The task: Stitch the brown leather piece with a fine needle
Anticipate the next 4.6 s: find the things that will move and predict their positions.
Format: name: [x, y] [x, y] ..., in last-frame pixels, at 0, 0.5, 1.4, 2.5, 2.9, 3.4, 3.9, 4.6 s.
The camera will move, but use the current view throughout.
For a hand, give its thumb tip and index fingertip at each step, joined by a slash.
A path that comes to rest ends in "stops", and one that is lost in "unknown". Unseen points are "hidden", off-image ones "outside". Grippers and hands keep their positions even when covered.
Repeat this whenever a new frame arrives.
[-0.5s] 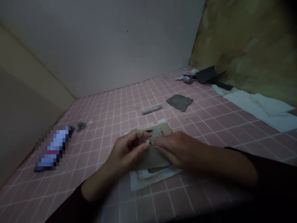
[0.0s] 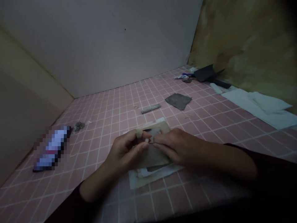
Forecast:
right hand: [158, 148]/[161, 154] [155, 148]/[162, 158] [154, 145]/[161, 156] [154, 147]/[160, 156] [157, 147]/[156, 151] [155, 147]/[160, 154] [156, 147]/[158, 153] [156, 149]/[160, 156]

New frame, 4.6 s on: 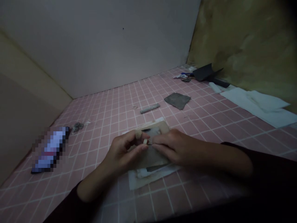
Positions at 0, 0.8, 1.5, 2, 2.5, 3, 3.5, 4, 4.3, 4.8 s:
small cream ring: [145, 142] [147, 149] [142, 139] [135, 136] [138, 136] [152, 137] [155, 121] [154, 133] [152, 137] [155, 138]
thin gray stick tool: [150, 144] [151, 143] [152, 142] [155, 135] [156, 128] [157, 132] [161, 113] [160, 121] [159, 123] [159, 124]
left hand: [146, 146]/[147, 140] [144, 140]/[148, 142] [145, 142]/[144, 133] [133, 133]/[136, 130] [136, 135]/[138, 129] [152, 136]/[149, 129] [139, 128]/[155, 136] [164, 171]/[167, 169] [172, 194]/[175, 170] [171, 177]/[178, 156]
right hand: [155, 148]/[160, 156] [154, 150]/[166, 158] [154, 146]/[165, 154] [154, 141]/[166, 147] [152, 142]/[148, 136] [154, 145]/[147, 137] [155, 126]/[156, 123] [155, 138]/[152, 132] [154, 143]/[150, 136] [155, 146]/[153, 139]

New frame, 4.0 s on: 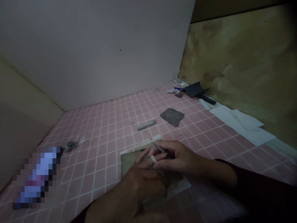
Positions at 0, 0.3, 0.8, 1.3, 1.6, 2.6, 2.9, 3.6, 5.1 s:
small cream ring: [154, 159] [152, 164] [155, 164] [157, 162] [157, 165] [156, 164] [153, 163] [157, 162] [148, 165]
thin gray stick tool: [159, 147] [159, 150] [159, 150] [161, 150] [160, 152] [158, 152] [156, 151] [161, 152] [154, 163]
left hand: [166, 203]/[168, 197] outside/[176, 200] [173, 208]/[178, 183] [171, 202]/[169, 188] [171, 203]/[172, 186] [172, 208]/[172, 191] unknown
right hand: [156, 167]/[152, 160] [155, 172]/[150, 165] [156, 175]/[153, 166] [156, 171]/[157, 164] [155, 174]/[156, 167] [154, 174]/[156, 166] [153, 169]/[155, 166] [158, 163]/[156, 165] [155, 165]/[153, 170]

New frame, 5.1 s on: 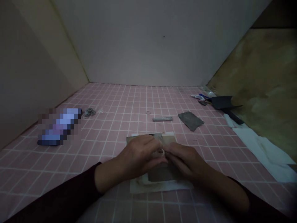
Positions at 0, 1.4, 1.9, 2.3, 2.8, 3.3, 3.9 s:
small cream ring: [161, 152] [161, 149] [172, 143] [165, 155] [163, 159] stops
thin gray stick tool: [167, 153] [170, 140] [179, 134] [172, 144] [172, 148] stops
left hand: [166, 160]/[161, 153] [162, 154]/[161, 147] [169, 174]/[171, 159] [175, 199]/[162, 186] [175, 211]/[163, 192] [173, 207]/[164, 191] [176, 197]/[165, 187]
right hand: [168, 155]/[163, 158] [166, 152]/[168, 156] [172, 149]/[171, 148] [168, 163]/[167, 155] [165, 167]/[164, 160] [166, 165]/[164, 160] [166, 165]/[164, 158]

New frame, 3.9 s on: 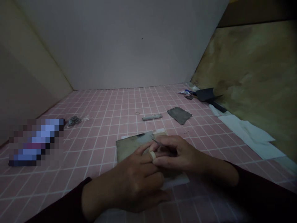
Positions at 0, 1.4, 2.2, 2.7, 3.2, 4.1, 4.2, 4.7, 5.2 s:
small cream ring: [154, 155] [149, 146] [154, 152] [154, 153] [153, 151] [153, 150] [150, 149] stops
thin gray stick tool: [159, 143] [155, 147] [157, 156] [156, 156] [156, 154] [156, 154] [154, 152] [156, 151] [156, 150]
left hand: [169, 194]/[158, 187] [148, 151]/[150, 147] [151, 159]/[155, 152] [151, 159]/[155, 154] [149, 156]/[153, 152] [149, 155]/[151, 152] stops
right hand: [156, 162]/[154, 155] [160, 152]/[158, 158] [157, 157]/[162, 170] [157, 158]/[164, 173] [158, 156]/[165, 169] [157, 157]/[165, 170] [158, 155]/[164, 165] [159, 154]/[164, 162] [160, 155]/[162, 162]

